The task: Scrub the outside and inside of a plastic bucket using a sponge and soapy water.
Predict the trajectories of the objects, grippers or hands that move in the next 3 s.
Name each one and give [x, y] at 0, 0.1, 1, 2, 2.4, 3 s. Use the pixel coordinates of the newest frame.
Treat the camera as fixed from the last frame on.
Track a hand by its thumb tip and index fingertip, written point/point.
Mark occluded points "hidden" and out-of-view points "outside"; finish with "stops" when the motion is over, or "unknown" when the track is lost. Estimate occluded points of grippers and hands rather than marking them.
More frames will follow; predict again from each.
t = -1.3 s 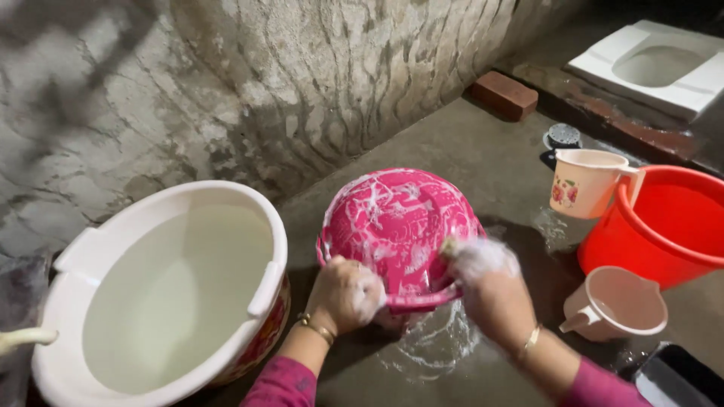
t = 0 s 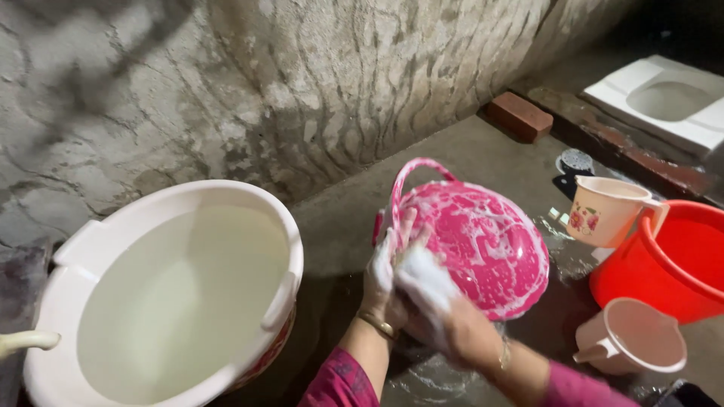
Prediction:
pink lidded plastic bucket: [466, 251] [468, 246] [478, 240] [497, 273] [486, 272] [478, 271]
soapy yellow-green sponge: [415, 253] [416, 254] [426, 258] [493, 262] [513, 204] [568, 248]
left hand: [385, 229]/[401, 210] [388, 231]/[413, 210] [391, 236]/[407, 226] [418, 255]/[410, 231] [412, 251]/[408, 240] [405, 250]/[402, 235]
right hand: [411, 298]/[394, 271] [401, 254]/[388, 235] [438, 292]/[429, 279] [493, 294]/[477, 265] [512, 230]/[501, 201] [574, 287]/[563, 257]

